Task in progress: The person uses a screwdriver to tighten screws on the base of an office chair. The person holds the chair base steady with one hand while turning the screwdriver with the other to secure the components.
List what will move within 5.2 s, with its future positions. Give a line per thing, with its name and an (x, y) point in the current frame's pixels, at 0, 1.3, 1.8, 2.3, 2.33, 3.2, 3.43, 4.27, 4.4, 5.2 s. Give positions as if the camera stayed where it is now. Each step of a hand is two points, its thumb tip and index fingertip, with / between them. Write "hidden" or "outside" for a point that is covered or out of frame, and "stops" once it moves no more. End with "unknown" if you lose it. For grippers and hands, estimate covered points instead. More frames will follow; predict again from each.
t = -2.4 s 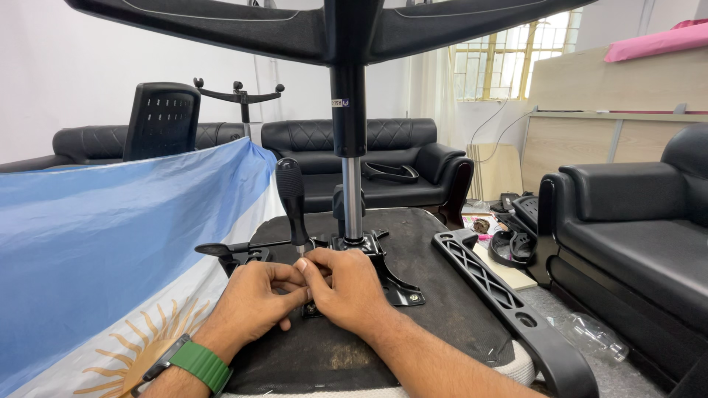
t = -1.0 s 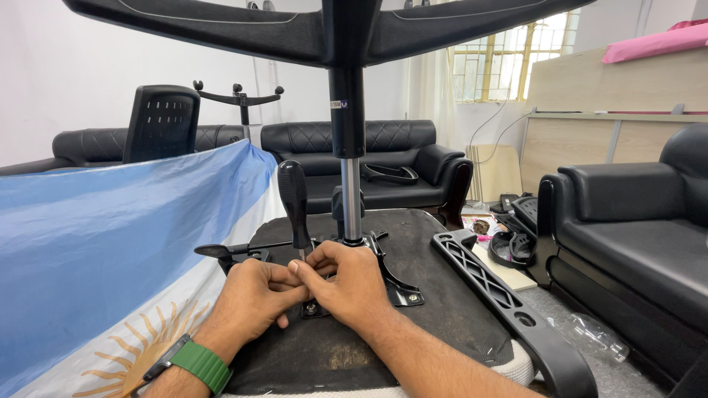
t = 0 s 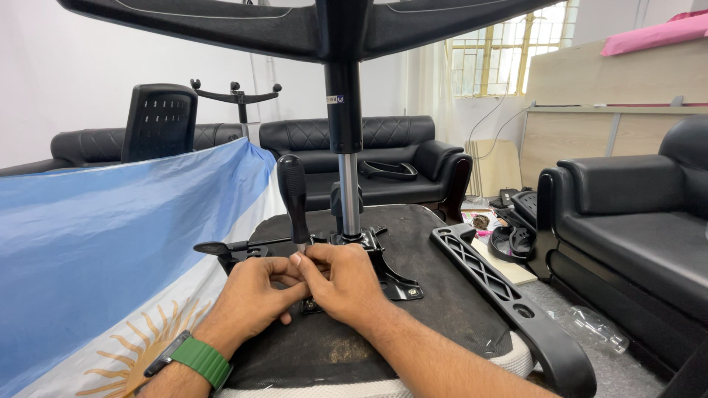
left hand: (314, 283)/(304, 283) (307, 289)/(306, 285) (313, 286)/(301, 289) (310, 290)/(302, 288) (311, 290)/(302, 289) (319, 291)/(310, 292) (317, 286)/(309, 288) (314, 288)/(311, 288) (312, 285)/(309, 289) (311, 304)/(316, 289)

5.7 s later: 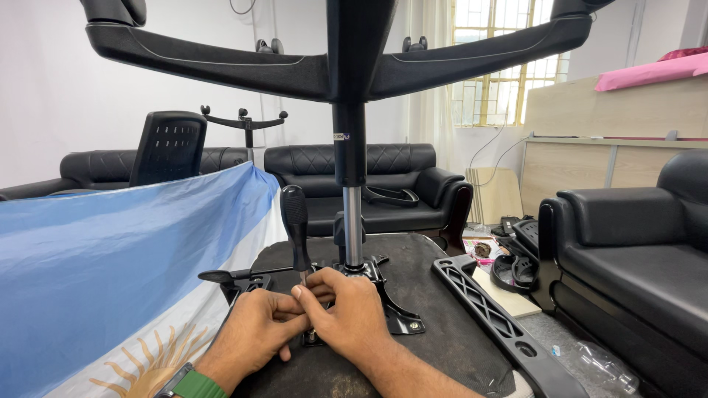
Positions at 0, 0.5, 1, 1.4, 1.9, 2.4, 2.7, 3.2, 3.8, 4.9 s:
black-handled screwdriver: (299, 245) (300, 246) (299, 249) (291, 247) (285, 253) (302, 248) (293, 246) (296, 247) (295, 245) (291, 244)
right hand: (298, 288)/(305, 287) (301, 289)/(304, 301) (297, 292)/(307, 294) (298, 292)/(297, 295) (294, 294)/(297, 303) (296, 291)/(304, 299) (297, 290)/(297, 295) (295, 290)/(299, 299) (295, 290)/(302, 294) (297, 289)/(300, 291)

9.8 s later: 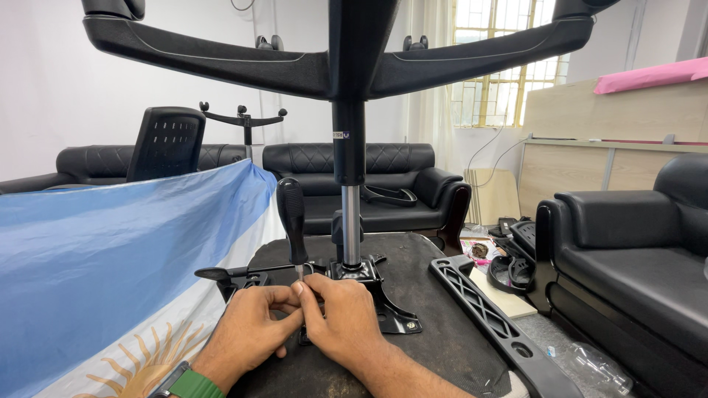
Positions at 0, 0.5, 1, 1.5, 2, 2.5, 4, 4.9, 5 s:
left hand: (310, 305)/(305, 308) (309, 301)/(301, 313) (308, 305)/(303, 312) (310, 309)/(309, 309) (314, 322)/(309, 315) (312, 320)/(309, 314) (313, 308)/(310, 313) stops

